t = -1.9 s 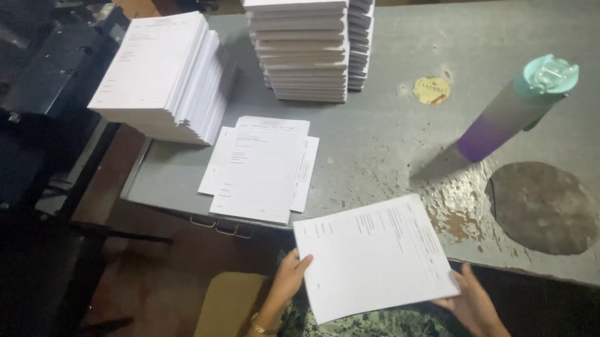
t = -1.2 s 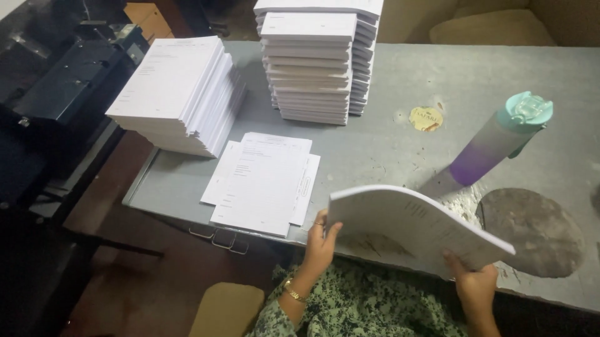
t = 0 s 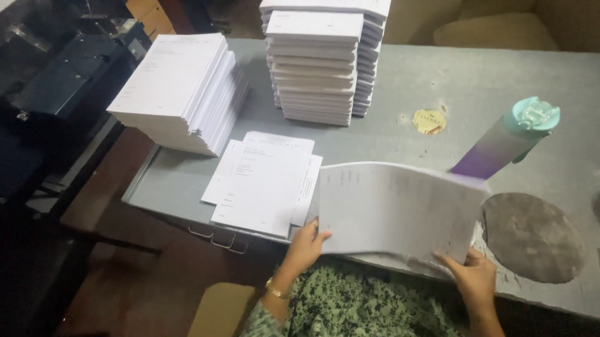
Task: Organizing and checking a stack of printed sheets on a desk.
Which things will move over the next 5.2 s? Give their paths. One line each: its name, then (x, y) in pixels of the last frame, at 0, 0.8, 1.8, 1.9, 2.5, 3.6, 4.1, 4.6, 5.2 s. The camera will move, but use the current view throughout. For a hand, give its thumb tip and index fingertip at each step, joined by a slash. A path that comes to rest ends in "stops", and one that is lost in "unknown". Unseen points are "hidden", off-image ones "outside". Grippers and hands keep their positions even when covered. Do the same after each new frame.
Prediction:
stack of white printed forms: (398, 212) (383, 243) (390, 254) (389, 255) (391, 264) (387, 258) (395, 235) (388, 229) (377, 224)
left hand: (330, 229)/(325, 219) (305, 250)/(324, 247) (347, 275)/(348, 271) (347, 274)/(348, 271) (352, 284)/(355, 271) (357, 286)/(345, 263) (362, 256)/(347, 234) (386, 217)/(384, 205) (399, 224)/(397, 216)
right hand: (436, 251)/(448, 245) (407, 278)/(409, 263) (418, 284)/(429, 271) (419, 283)/(430, 269) (423, 285)/(423, 275) (418, 280)/(425, 278) (434, 254)/(431, 251) (420, 246)/(424, 248) (432, 245)/(423, 226)

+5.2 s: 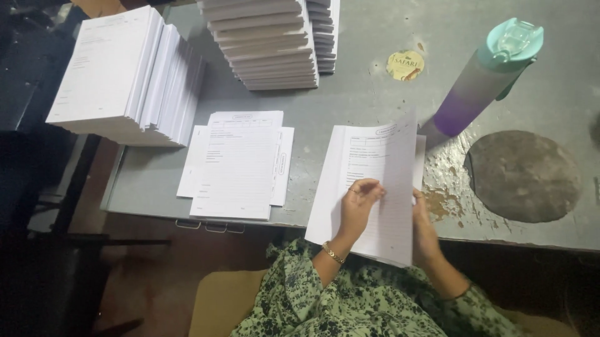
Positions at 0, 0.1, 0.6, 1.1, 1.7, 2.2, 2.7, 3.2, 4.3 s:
stack of white printed forms: (361, 192) (359, 179) stops
left hand: (380, 191)/(377, 183) (393, 200)/(386, 188) (367, 208)/(375, 181) (370, 204)/(377, 177) (369, 201)/(383, 181) (375, 200)/(385, 180) (375, 202)/(382, 179) (368, 197)/(374, 174) (373, 195)/(381, 177)
right hand: (414, 209)/(405, 188) (389, 226)/(397, 188) (369, 236)/(388, 192) (370, 235)/(390, 192) (371, 234)/(390, 193) (370, 234)/(391, 191) (370, 236)/(391, 194) (370, 234)/(390, 193) (371, 232)/(394, 187)

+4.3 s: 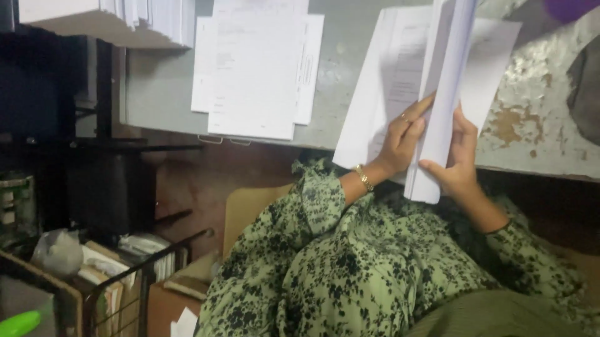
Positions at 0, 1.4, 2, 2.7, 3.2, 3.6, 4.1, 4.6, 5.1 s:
left hand: (423, 117)/(439, 93) (418, 119)/(431, 90) (429, 123)/(436, 91) (430, 126)/(439, 93) (427, 119)/(427, 80) (435, 127)/(438, 92) (430, 121)/(434, 88) (424, 117)/(433, 84) (431, 122)/(437, 93)

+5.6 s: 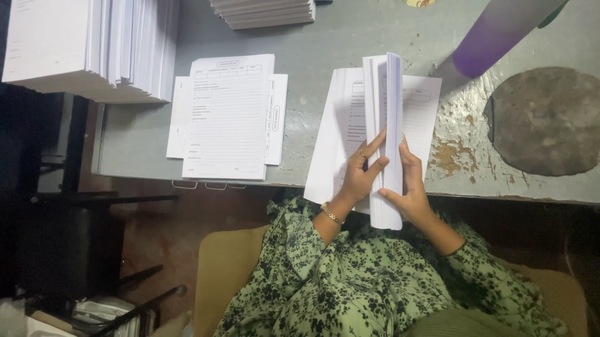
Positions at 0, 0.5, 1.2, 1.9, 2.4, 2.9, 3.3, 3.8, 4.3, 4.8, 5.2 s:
left hand: (389, 157)/(386, 129) (385, 155)/(384, 128) (384, 152)/(381, 129) (375, 150)/(390, 125) (381, 154)/(389, 130) (374, 150)/(373, 119) (381, 154)/(388, 130) (377, 152)/(387, 131) (380, 152)/(387, 130) (384, 154)/(389, 132) (377, 150)/(377, 121)

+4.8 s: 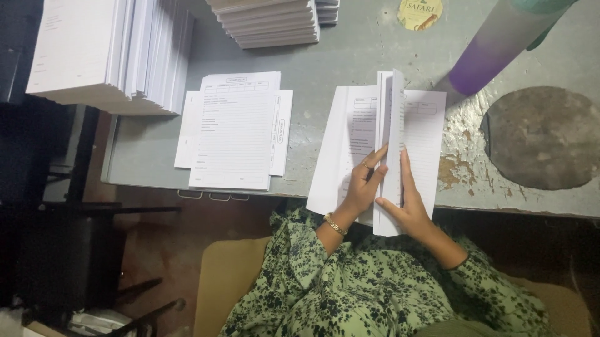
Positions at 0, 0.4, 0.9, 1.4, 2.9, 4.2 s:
left hand: (385, 164)/(391, 144) (379, 161)/(379, 133) (384, 164)/(389, 140) (383, 164)/(388, 141) (384, 164)/(386, 138) (376, 168)/(362, 129)
right hand: (374, 198)/(403, 149) (374, 197)/(403, 149) (374, 198)/(403, 149) (373, 198)/(401, 150) (373, 197)/(398, 150) (414, 176)/(423, 143)

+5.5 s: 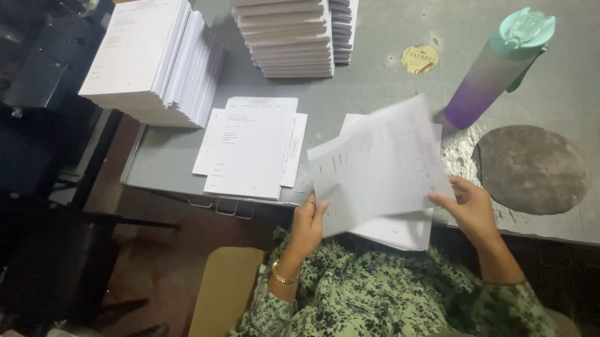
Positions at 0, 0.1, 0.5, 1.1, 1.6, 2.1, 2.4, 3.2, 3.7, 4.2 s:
stack of white printed forms: (389, 223) (389, 223) (389, 223) (389, 223) (389, 223) (389, 223) (389, 223) (389, 223) (358, 173) (346, 162)
thin batch of white printed forms: (377, 168) (396, 154) (410, 176) (388, 181) (270, 155) (246, 136) (244, 139) stops
left hand: (327, 201)/(331, 191) (326, 201)/(330, 187) (328, 189)/(331, 181) (304, 184)/(304, 172) (182, 166)/(186, 158) (199, 174)/(189, 158) (231, 167)/(221, 150) (262, 168)/(259, 152) (366, 159)/(368, 149) (362, 159)/(369, 152)
right hand: (430, 197)/(433, 181) (440, 196)/(447, 179) (449, 192)/(457, 181) (427, 215)/(433, 200) (317, 174)/(326, 164) (276, 147)/(291, 140) (278, 146)/(294, 138) (436, 226)/(445, 233) (414, 223)/(421, 227) (418, 203)/(418, 207)

